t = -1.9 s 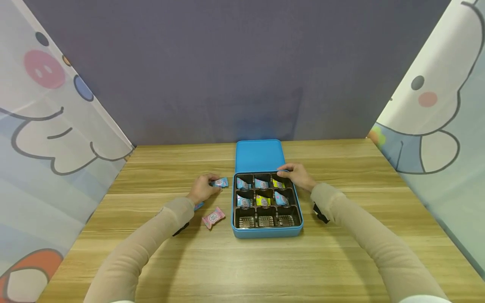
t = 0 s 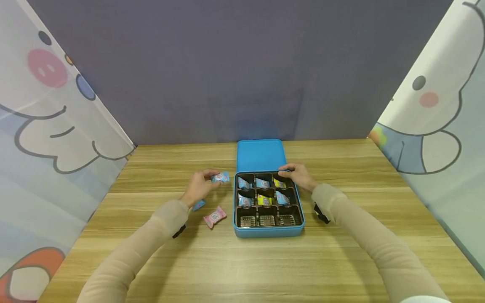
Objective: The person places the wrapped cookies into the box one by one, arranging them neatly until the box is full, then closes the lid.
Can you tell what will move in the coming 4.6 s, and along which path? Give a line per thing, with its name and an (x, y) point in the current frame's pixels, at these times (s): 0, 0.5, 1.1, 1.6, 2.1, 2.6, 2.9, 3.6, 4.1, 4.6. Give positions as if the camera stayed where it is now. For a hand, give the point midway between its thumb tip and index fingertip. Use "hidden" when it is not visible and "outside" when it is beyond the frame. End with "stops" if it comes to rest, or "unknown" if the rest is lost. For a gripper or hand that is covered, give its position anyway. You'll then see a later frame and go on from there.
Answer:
blue wrapped cookie: (221, 178) (222, 182) (230, 188) (237, 195) (242, 203) (242, 208) (240, 209) (243, 212) (246, 214) (247, 215)
left hand: (218, 180) (221, 184) (229, 191) (237, 198) (242, 207) (241, 212) (240, 213) (243, 216) (247, 217) (249, 217)

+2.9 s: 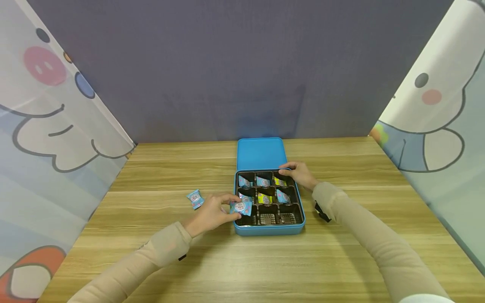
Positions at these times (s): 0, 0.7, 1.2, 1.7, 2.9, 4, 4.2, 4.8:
blue wrapped cookie: (241, 208) (243, 211) (246, 212) (247, 214) (248, 215) (246, 217) stops
left hand: (240, 212) (243, 215) (247, 216) (249, 216) (250, 217) (252, 218) (252, 217) (248, 216)

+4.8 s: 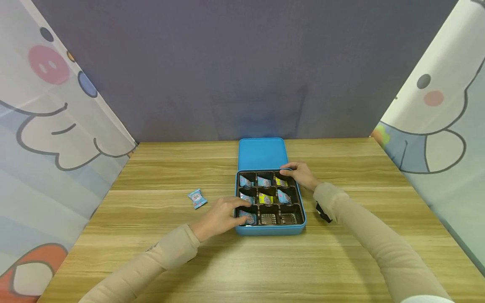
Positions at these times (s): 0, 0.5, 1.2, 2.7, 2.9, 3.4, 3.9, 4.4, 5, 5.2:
left hand: (249, 216) (236, 204) (214, 195) (195, 200) (197, 199) (198, 197) (199, 195) (200, 192) (201, 196) (202, 198)

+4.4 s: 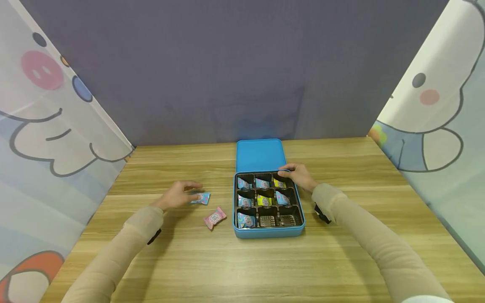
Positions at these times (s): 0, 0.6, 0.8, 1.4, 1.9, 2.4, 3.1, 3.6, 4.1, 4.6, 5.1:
blue wrapped cookie: (201, 199) (200, 197) (201, 198) (201, 197) (202, 197) (204, 196) (208, 193) (212, 191) (220, 190) (231, 197) (243, 203)
left hand: (198, 195) (199, 199) (200, 201) (200, 202) (201, 202) (203, 200) (207, 197) (211, 195) (220, 193) (232, 200) (245, 207)

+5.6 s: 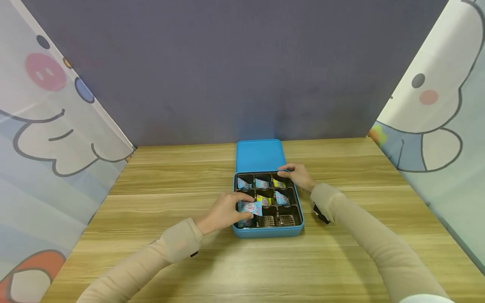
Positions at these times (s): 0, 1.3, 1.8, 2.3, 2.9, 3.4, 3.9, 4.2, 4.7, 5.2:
blue wrapped cookie: (252, 208) (264, 214) (266, 215) (267, 215) (266, 216) stops
left hand: (253, 211) (268, 218) (270, 219) (272, 219) (273, 220) (273, 219) (271, 218) (268, 216) (260, 216) (243, 206)

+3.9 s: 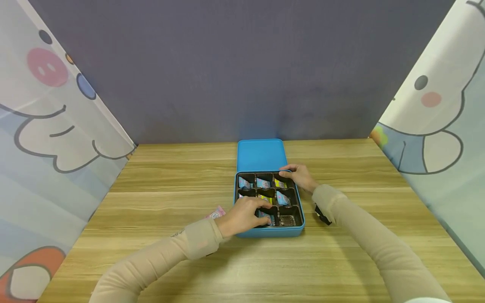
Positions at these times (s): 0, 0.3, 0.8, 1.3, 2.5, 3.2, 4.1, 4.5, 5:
pink wrapped cookie: (216, 215) (216, 215) (216, 215) hidden (216, 215) (216, 215) (218, 214) (218, 212) (220, 204)
left hand: (272, 217) (270, 216) (261, 215) (245, 206) (214, 217) (215, 221) (215, 219) (216, 218) (218, 210)

